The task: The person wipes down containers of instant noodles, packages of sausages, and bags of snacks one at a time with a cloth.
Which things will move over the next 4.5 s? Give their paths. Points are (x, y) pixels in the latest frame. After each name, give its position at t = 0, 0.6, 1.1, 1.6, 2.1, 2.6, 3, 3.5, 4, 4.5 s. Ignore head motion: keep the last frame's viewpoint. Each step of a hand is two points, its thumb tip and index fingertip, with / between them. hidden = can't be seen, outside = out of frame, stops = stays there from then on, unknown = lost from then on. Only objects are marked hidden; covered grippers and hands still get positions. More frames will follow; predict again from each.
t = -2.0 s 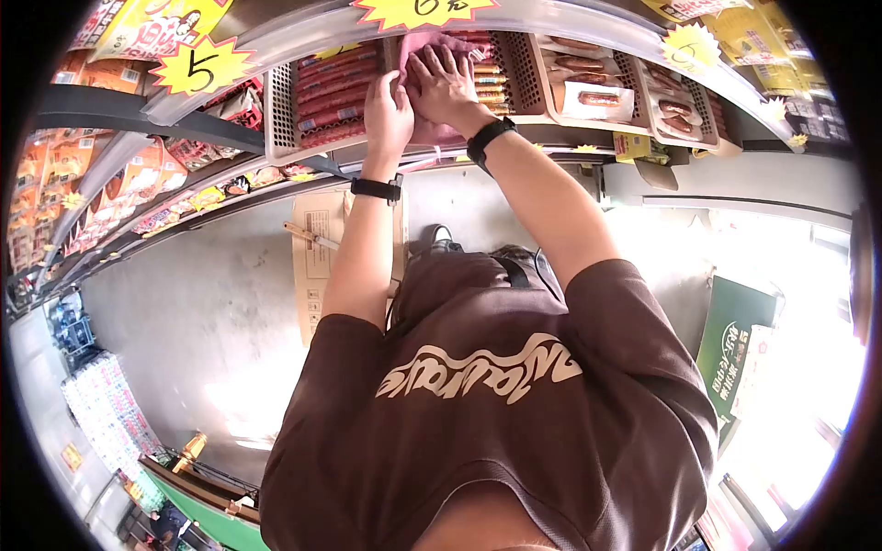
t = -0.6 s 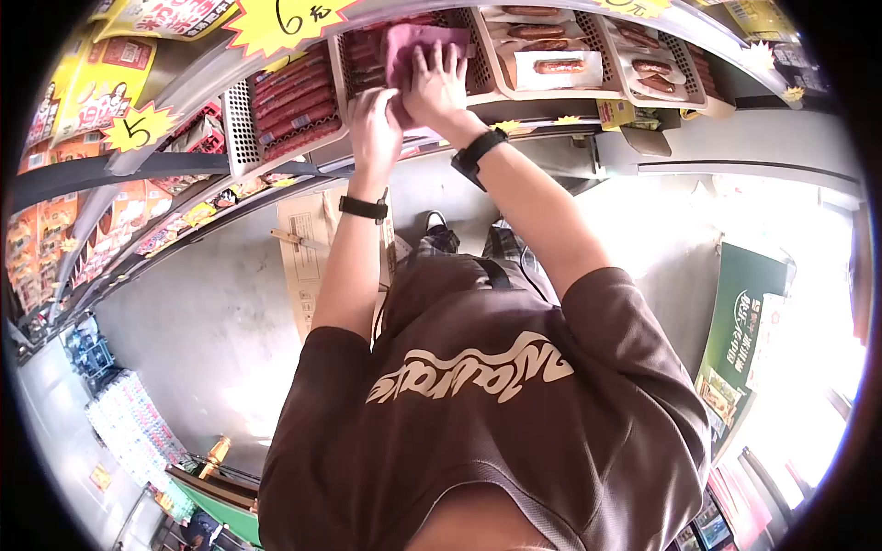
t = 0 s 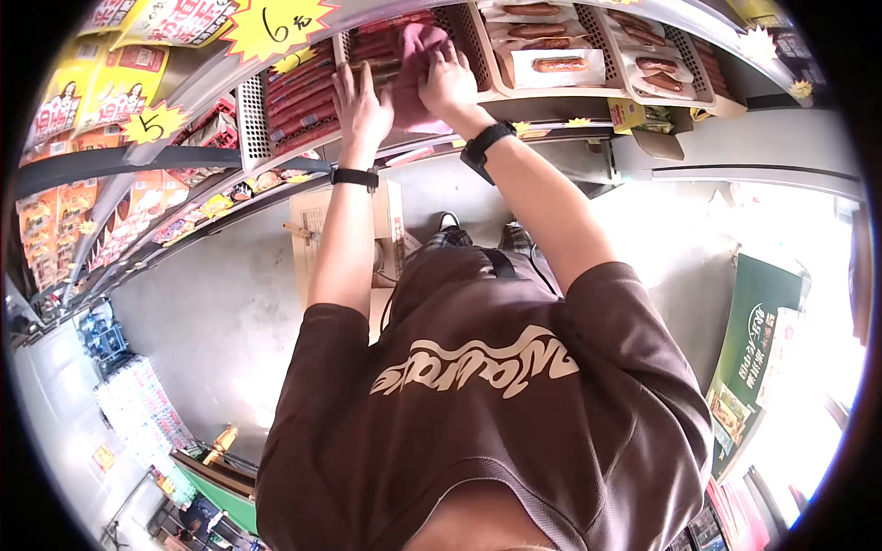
pink cloth: (416, 76) (440, 67) (440, 75) (446, 81) (450, 68) (465, 67) (515, 63) (546, 72) (645, 71) (539, 67)
left hand: (390, 80)/(365, 56) (420, 72)/(407, 50) (412, 57)/(392, 36) (412, 64)/(401, 40) (421, 64)/(414, 51) (447, 77)/(447, 63) (497, 89)/(489, 77) (544, 101)/(541, 75) (624, 87)/(629, 72) (473, 81)/(471, 67)
right hand: (422, 70)/(435, 45) (436, 68)/(449, 31) (449, 37)/(449, 26) (442, 46)/(441, 45) (469, 53)/(470, 38) (500, 46)/(508, 32) (520, 69)/(531, 53) (574, 71)/(571, 65) (660, 77)/(665, 76) (487, 89)/(500, 49)

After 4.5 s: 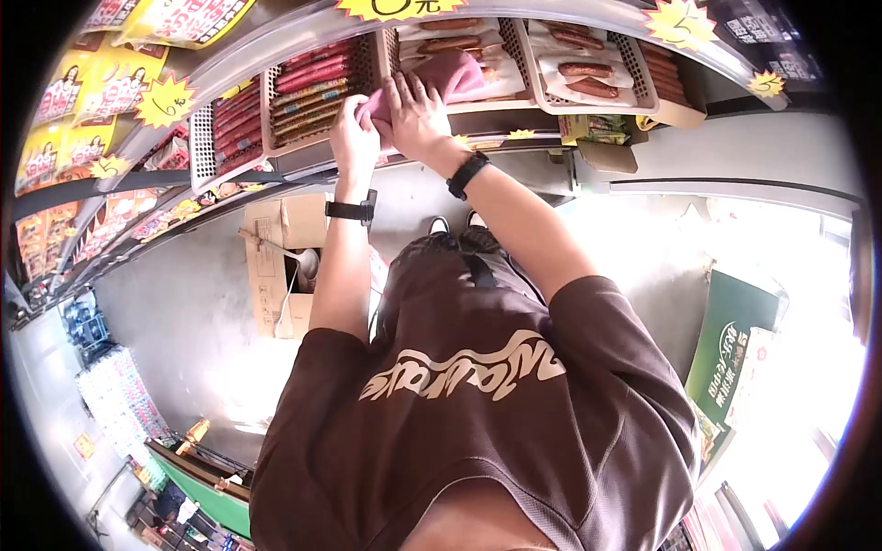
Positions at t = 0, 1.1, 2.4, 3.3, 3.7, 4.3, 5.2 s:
pink cloth: (433, 85) (460, 97) (575, 103) (647, 87) (656, 83) (636, 92) (656, 100)
left hand: (365, 108)/(364, 94) (428, 79)/(432, 77) (516, 76)/(512, 79) (638, 118)/(642, 97) (660, 122)/(669, 99) (655, 118)/(663, 93) (655, 109)/(663, 96)
right hand: (376, 115)/(391, 72) (469, 80)/(471, 63) (626, 97)/(617, 84) (643, 77)/(642, 97) (664, 86)/(658, 84) (637, 80)/(632, 72) (662, 96)/(667, 96)

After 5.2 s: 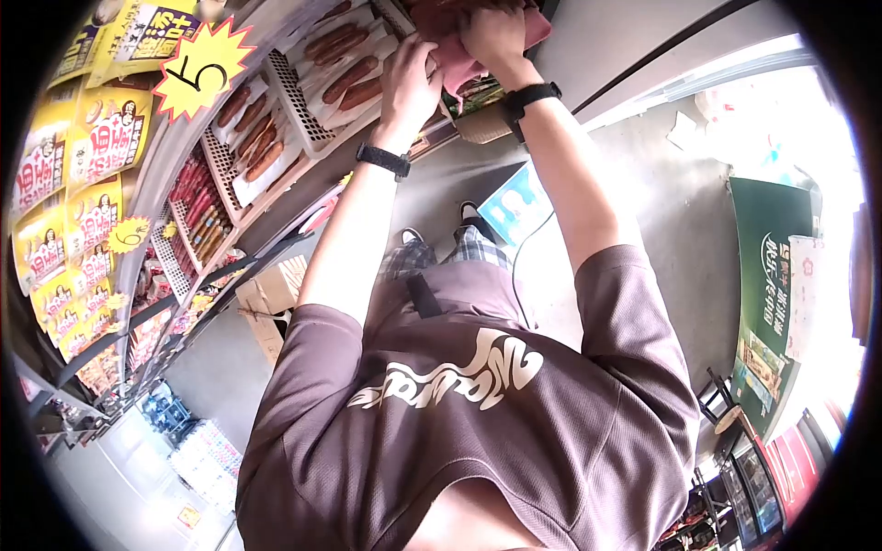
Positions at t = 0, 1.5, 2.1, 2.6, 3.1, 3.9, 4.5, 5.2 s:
pink cloth: (466, 39) (319, 193) (405, 167) (364, 146) (374, 133) (391, 117) (411, 105) (399, 119)
blue squid snack bag: hidden hidden hidden (344, 103) (344, 103) (344, 103) (351, 99) (358, 135)
left hand: (438, 61)/(435, 38) (296, 225)/(296, 223) (360, 198)/(366, 192) (349, 167)/(348, 164) (350, 161)/(346, 152) (351, 153)/(345, 146) (351, 116)/(344, 110) (355, 135)/(344, 128)
right hand: (466, 29)/(481, 22) (325, 187)/(346, 157) (382, 168)/(388, 154) (356, 161)/(355, 139) (368, 133)/(365, 118) (390, 100)/(390, 96) (411, 107)/(408, 94) (414, 108)/(404, 97)

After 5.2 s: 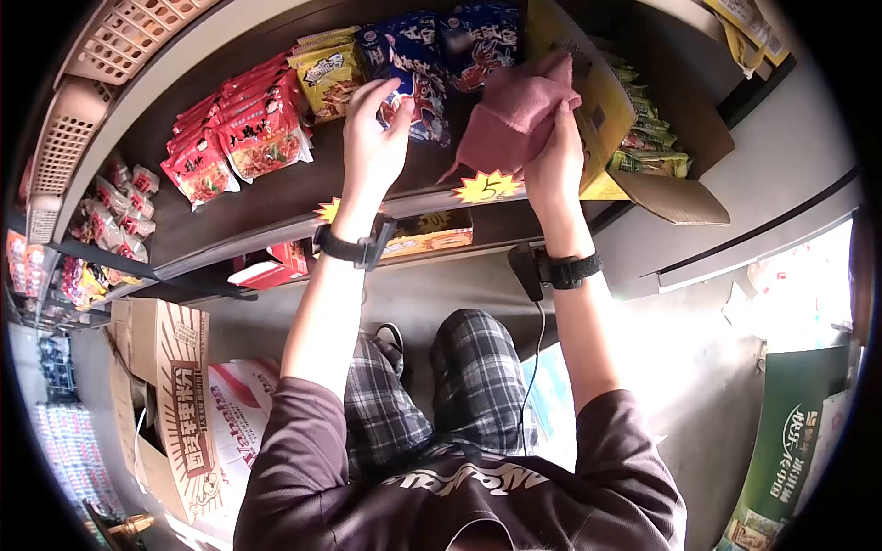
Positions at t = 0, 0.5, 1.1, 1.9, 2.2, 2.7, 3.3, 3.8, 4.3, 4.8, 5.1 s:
pink cloth: (513, 117) (402, 112) (365, 169) (447, 128) (409, 147) (413, 150) (430, 164) (459, 175) (422, 164) (406, 163) (454, 171)
blue squid snack bag: (415, 105) (402, 60) (375, 97) (373, 156) (375, 152) (364, 149) (368, 136) (365, 133) (371, 134) (366, 149) (404, 153)
left hand: (411, 97)/(396, 78) (393, 144)/(351, 108) (333, 180)/(366, 145) (390, 233)/(391, 151) (390, 243)/(399, 157) (405, 201)/(380, 149) (380, 161)/(382, 134) (350, 146)/(356, 128) (361, 152)/(381, 137) (342, 158)/(373, 128) (363, 170)/(388, 136)
right hand: (566, 97)/(541, 81) (413, 148)/(390, 111) (373, 212)/(349, 152) (448, 152)/(465, 94) (406, 194)/(422, 116) (445, 160)/(459, 106) (459, 142)/(477, 143) (535, 121)/(496, 103) (440, 144)/(419, 111) (396, 180)/(406, 106) (457, 130)/(482, 99)

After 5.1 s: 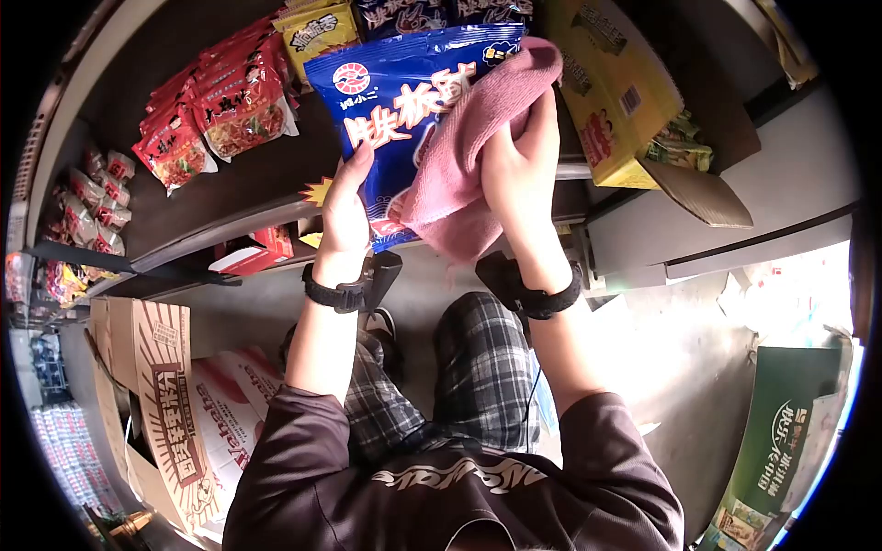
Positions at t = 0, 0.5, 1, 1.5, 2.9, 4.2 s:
pink cloth: (475, 149) (519, 143) (568, 77) (516, 107) (524, 109) (470, 111)
blue squid snack bag: (413, 124) (441, 109) (371, 104) (414, 101) (432, 112) (432, 112)
blue squid snack bag: (405, 14) (405, 14) (405, 14) (405, 14) (423, 16) (391, 125)
left hand: (363, 144)/(394, 103) (415, 148)/(402, 113) (344, 122)/(326, 88) (409, 130)/(397, 97) (416, 35)/(409, 27) (383, 156)/(434, 107)
right hand: (484, 99)/(513, 64) (580, 92)/(569, 76) (567, 73)/(557, 70) (525, 100)/(508, 104) (532, 107)/(520, 106) (454, 155)/(450, 110)

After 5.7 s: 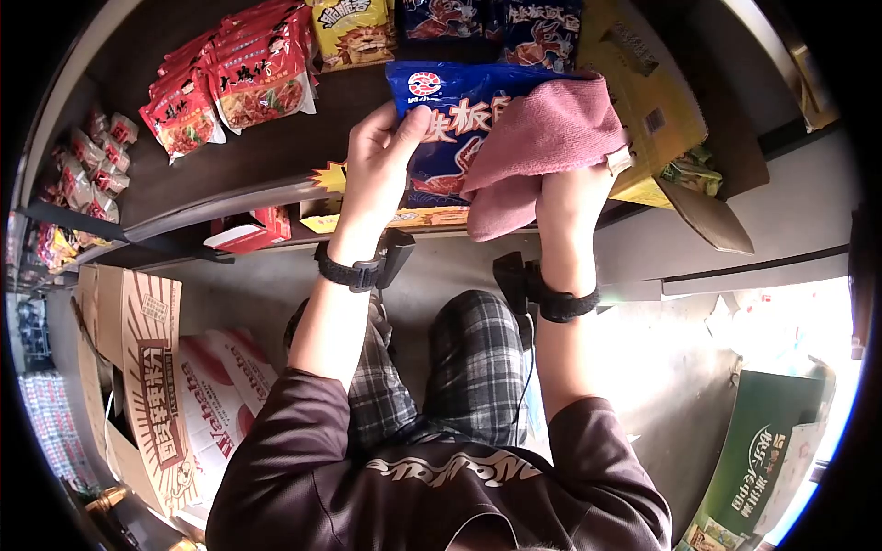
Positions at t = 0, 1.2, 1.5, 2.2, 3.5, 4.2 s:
pink cloth: (540, 145) (505, 146) (526, 155) (644, 165) (567, 135) (566, 139)
blue squid snack bag: (458, 135) (445, 203) (448, 208) (433, 99) (488, 104) (476, 102)
left hand: (424, 109)/(438, 100) (458, 142)/(456, 141) (476, 164)/(480, 146) (422, 112)/(389, 82) (481, 140)/(456, 82) (453, 111)/(444, 81)
right hand: (553, 115)/(563, 96) (489, 147)/(498, 109) (508, 139)/(522, 118) (637, 139)/(650, 135) (560, 102)/(561, 93) (540, 111)/(546, 104)

